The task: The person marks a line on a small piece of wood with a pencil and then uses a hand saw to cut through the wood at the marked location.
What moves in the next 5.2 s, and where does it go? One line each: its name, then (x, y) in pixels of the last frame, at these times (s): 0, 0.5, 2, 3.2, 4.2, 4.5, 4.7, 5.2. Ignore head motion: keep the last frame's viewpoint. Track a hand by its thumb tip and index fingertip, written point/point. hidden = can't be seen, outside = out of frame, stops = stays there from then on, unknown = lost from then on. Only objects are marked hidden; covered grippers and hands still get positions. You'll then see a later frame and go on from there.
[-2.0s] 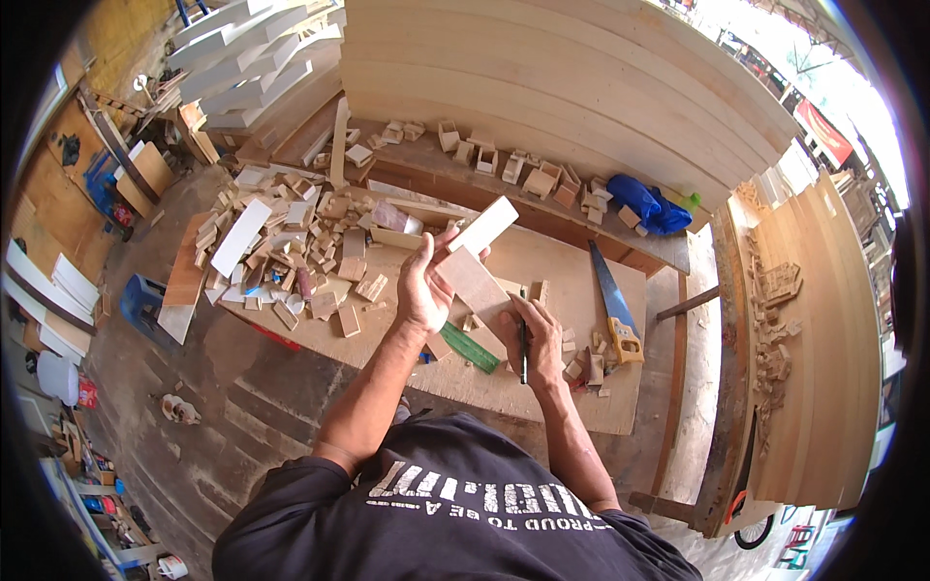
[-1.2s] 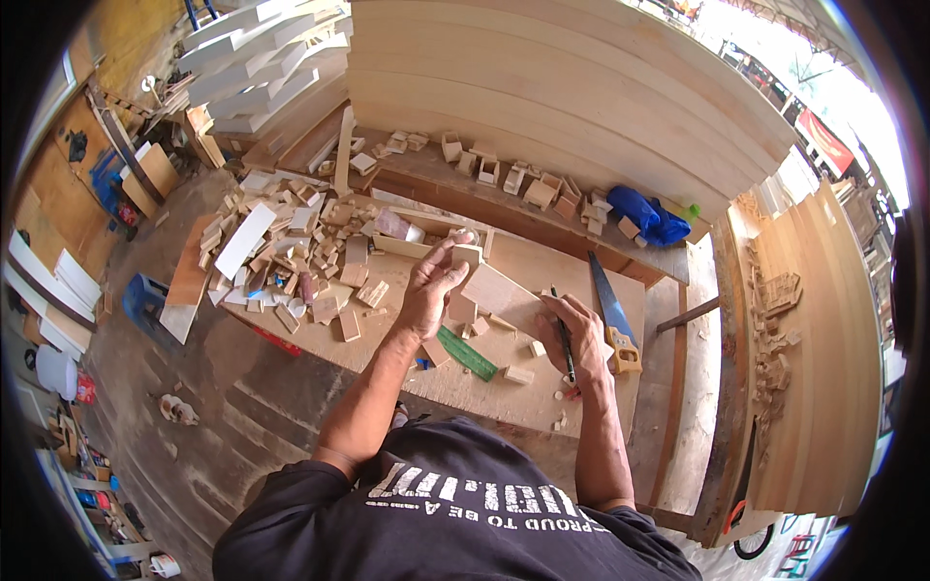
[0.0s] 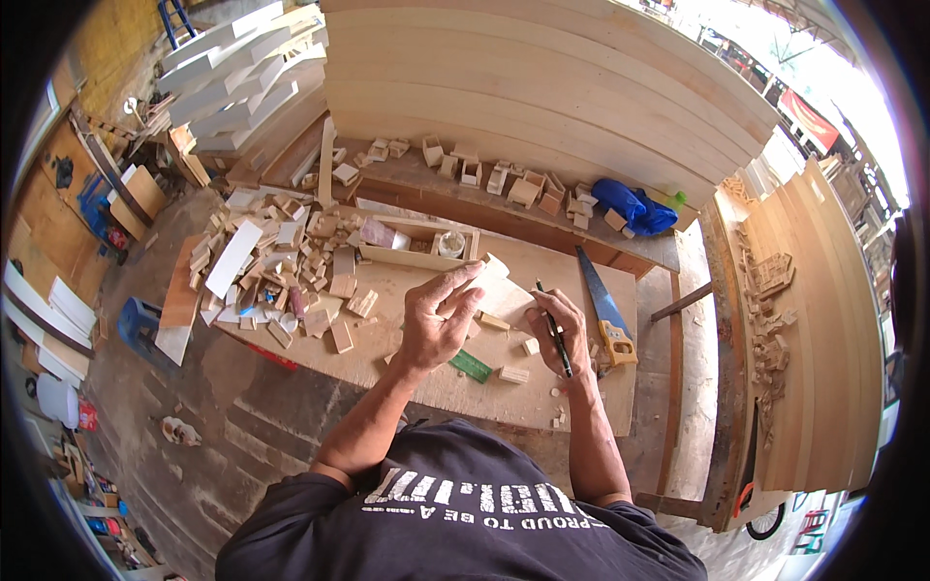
dark pencil: (554, 330) (549, 329) (635, 313) (533, 319) (563, 337) (539, 358) (504, 364) (478, 339)
short narrow wood piece: (490, 267) (477, 264) (430, 276) (459, 290) (424, 307) (398, 307) (387, 305) (380, 299)
long flat wood plank: (506, 298) (500, 298) (494, 361) (514, 393) (494, 316) (515, 331) (490, 332) (483, 310)
left hand: (478, 293)/(478, 265) (464, 289)/(462, 263) (412, 290)/(419, 269) (436, 306)/(452, 282) (398, 281)/(430, 279) (381, 288)/(410, 289) (376, 290)/(399, 295) (372, 290)/(394, 285)
right hand: (533, 313)/(533, 297) (528, 313)/(526, 295) (588, 290)/(571, 277) (481, 305)/(481, 307) (526, 333)/(519, 317) (519, 346)/(527, 349) (487, 351)/(503, 356) (480, 329)/(504, 318)

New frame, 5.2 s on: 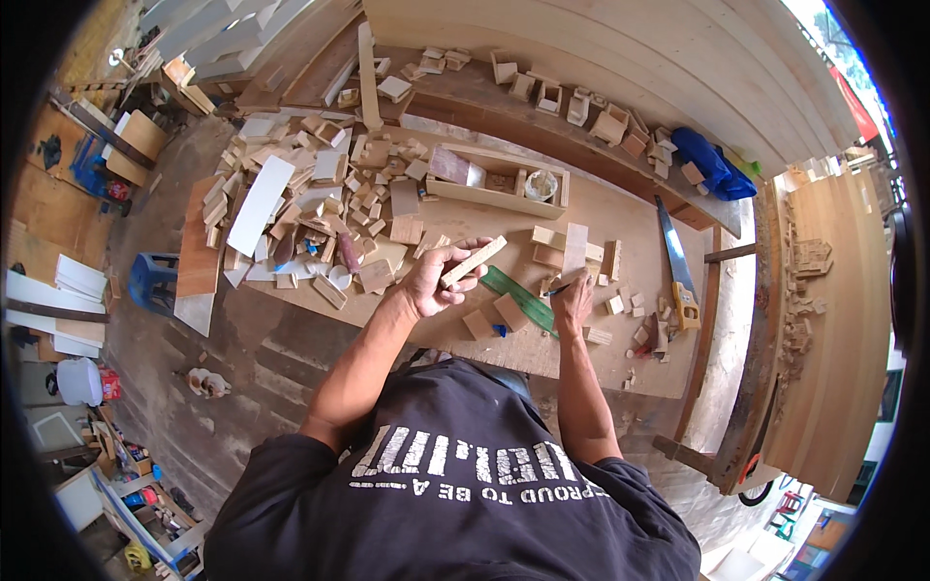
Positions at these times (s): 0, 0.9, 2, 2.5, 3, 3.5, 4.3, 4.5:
dark pencil: (557, 290) (648, 345) (676, 312) (679, 308) (683, 311) (679, 311) (699, 322) (697, 322)
short narrow wood piece: (474, 261) (455, 307) (656, 298) (655, 297) (660, 298) (662, 297) (660, 302) (662, 305)
tiny wood block: hidden (638, 353) (653, 318) (657, 319) (660, 320) (659, 319) (651, 324) (652, 326)
left hand: (465, 252)/(489, 243) (456, 301)/(462, 298) (652, 306)/(657, 286) (653, 306)/(656, 288) (658, 308)/(662, 290) (660, 320)/(666, 296) (653, 326)/(660, 299) (656, 327)/(662, 302)
right hand: (559, 280)/(584, 269) (636, 352)/(637, 351) (659, 323)/(656, 315) (660, 320)/(662, 320) (664, 321)/(665, 323) (659, 320)/(661, 323) (690, 316)/(675, 318) (685, 316)/(673, 318)

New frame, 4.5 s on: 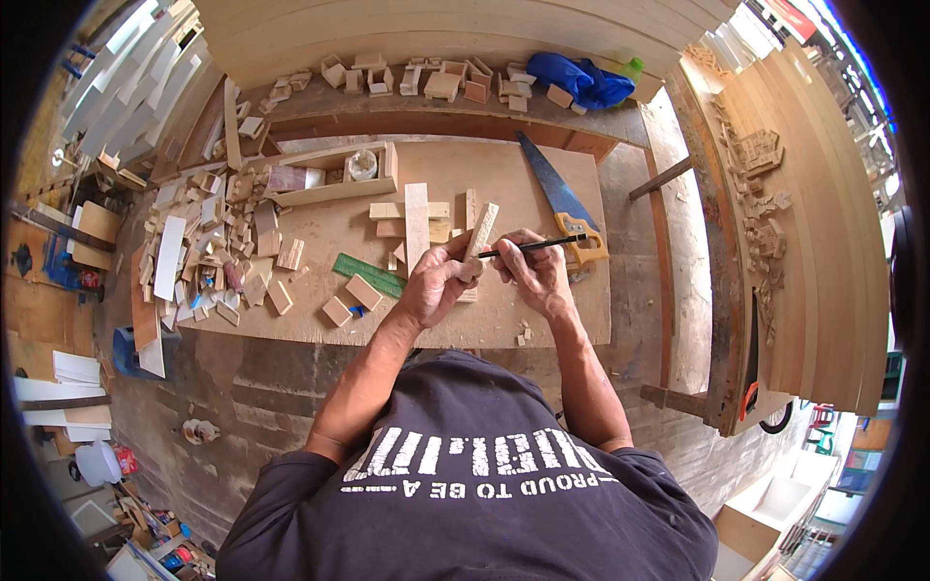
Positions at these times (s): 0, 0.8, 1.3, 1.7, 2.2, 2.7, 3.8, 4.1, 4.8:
dark pencil: (532, 245) (535, 245) (510, 269) (506, 274) (520, 269) (519, 268) (519, 265) stops
short narrow wood piece: (480, 238) (476, 227) (469, 218) (465, 220) (463, 224) (471, 232) stops
tiny wood block: (474, 266) (476, 257) (473, 248) (472, 248) (484, 248) (480, 250) (474, 256) stops
left hand: (472, 265)/(486, 236) (466, 258)/(484, 232) (467, 247)/(477, 215) (458, 238)/(468, 213) (456, 238)/(463, 212) (460, 243)/(471, 219) (457, 247)/(473, 232) (459, 247)/(472, 236) (464, 256)/(476, 235)
right hand: (503, 242)/(497, 250) (508, 241)/(500, 245) (479, 259)/(481, 240) (474, 257)/(482, 246) (486, 253)/(493, 242) (484, 264)/(481, 246) (484, 261)/(478, 253) stops

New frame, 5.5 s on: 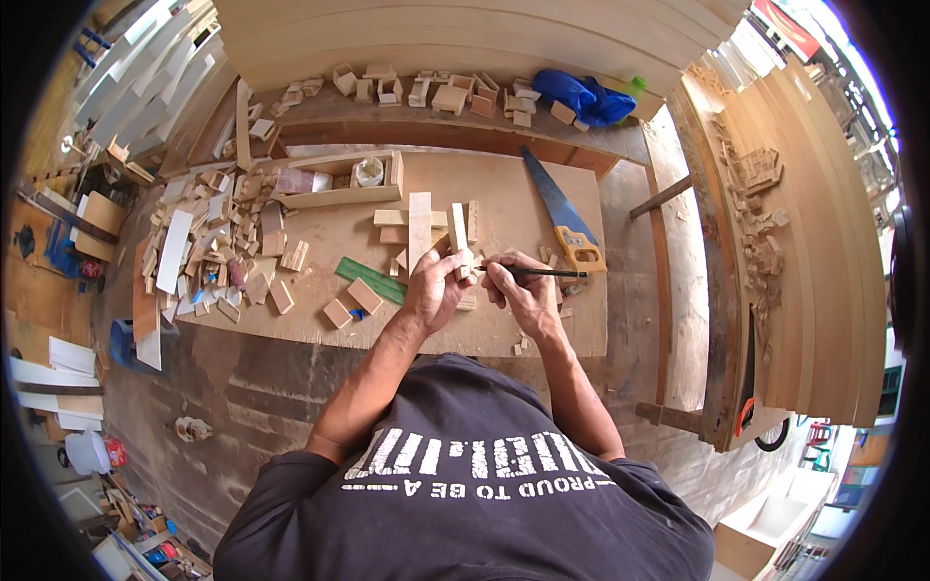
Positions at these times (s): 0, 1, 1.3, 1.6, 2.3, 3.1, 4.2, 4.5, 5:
dark pencil: (535, 272) (519, 270) (515, 291) (546, 281) (515, 260) (497, 273) (526, 236) (515, 245) (510, 242)
short narrow wood piece: (459, 238) (458, 239) (465, 244) (468, 254) (451, 271) stops
tiny wood block: (469, 269) (463, 272) (477, 270) (505, 261) (466, 242) (455, 245) (455, 252) stops
left hand: (462, 252)/(466, 241) (461, 252)/(467, 239) (464, 254)/(475, 245) (441, 246)/(471, 247) (448, 256)/(456, 242) (439, 255)/(454, 242) (449, 260)/(457, 261) (455, 265)/(462, 261) (452, 269)/(462, 270)
right hand: (493, 267)/(485, 267) (479, 266)/(476, 266) (485, 265)/(484, 255) (515, 263)/(513, 253) (478, 238)/(475, 237) (461, 248)/(462, 247) (486, 244)/(476, 239) (471, 249)/(463, 254) (465, 251)/(463, 259)

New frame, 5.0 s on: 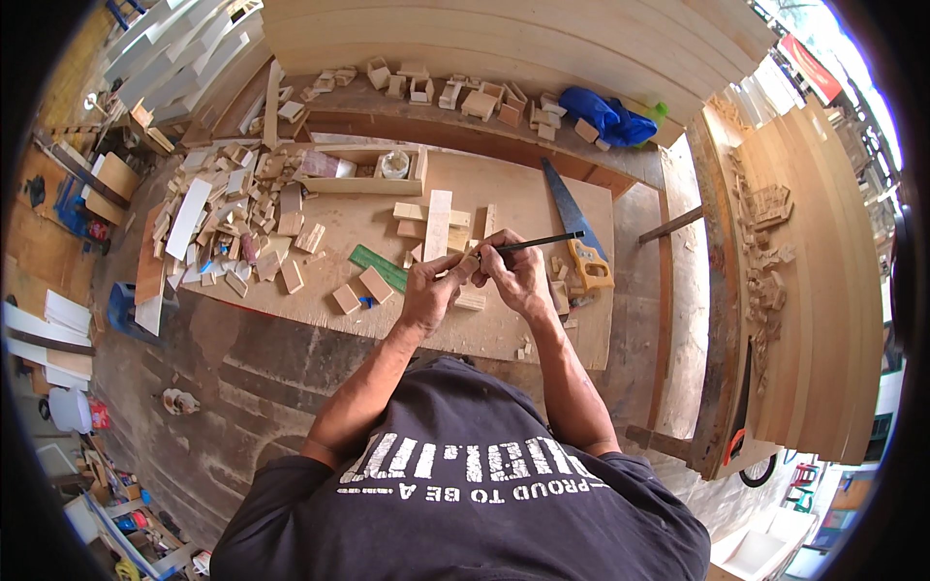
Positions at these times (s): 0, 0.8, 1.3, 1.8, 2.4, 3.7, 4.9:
dark pencil: (529, 243) (544, 266) (515, 259) (522, 256) (512, 271) (520, 263) (513, 280)
short narrow wood piece: (465, 266) (462, 264) (460, 282) (463, 281) (472, 289) (470, 289) (473, 280)
left hand: (470, 262)/(479, 266) (461, 250)/(473, 250) (454, 251)/(469, 254) (453, 253)/(466, 253) (459, 252)/(471, 254) (467, 254)/(476, 260) (465, 243)/(469, 239)

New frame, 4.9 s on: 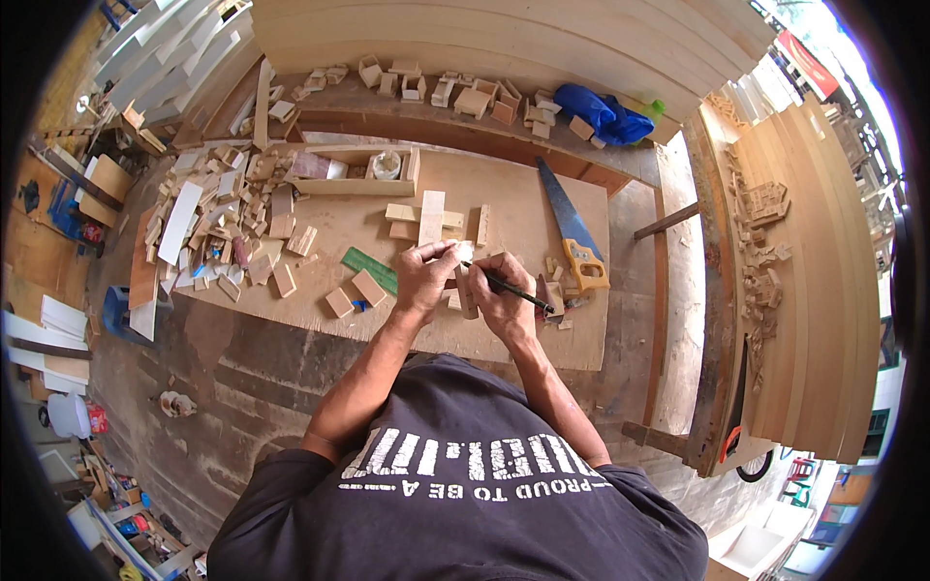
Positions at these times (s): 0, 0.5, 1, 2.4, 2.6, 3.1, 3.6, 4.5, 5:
dark pencil: (507, 286) (510, 293) (523, 293) (521, 261) (522, 259) (526, 256) (530, 246) (538, 246) (545, 243)
short narrow wood piece: (466, 285) (466, 287) (464, 297) (448, 266) (450, 265) (451, 264) (447, 270) (451, 266) (454, 258)
left hand: (458, 248)/(462, 243) (458, 250)/(463, 244) (465, 258)/(472, 259) (458, 280)/(460, 258) (458, 277)/(462, 255) (458, 277)/(463, 256) (456, 283)/(460, 260) (456, 279)/(460, 257) (456, 271)/(468, 249)
right hand: (473, 268)/(480, 270) (474, 272)/(481, 275) (490, 265)/(488, 259) (479, 260)/(483, 263) (479, 262)/(483, 262) (481, 259)/(485, 261) (485, 257)/(487, 263) (492, 251)/(491, 259) (505, 239)/(500, 249)

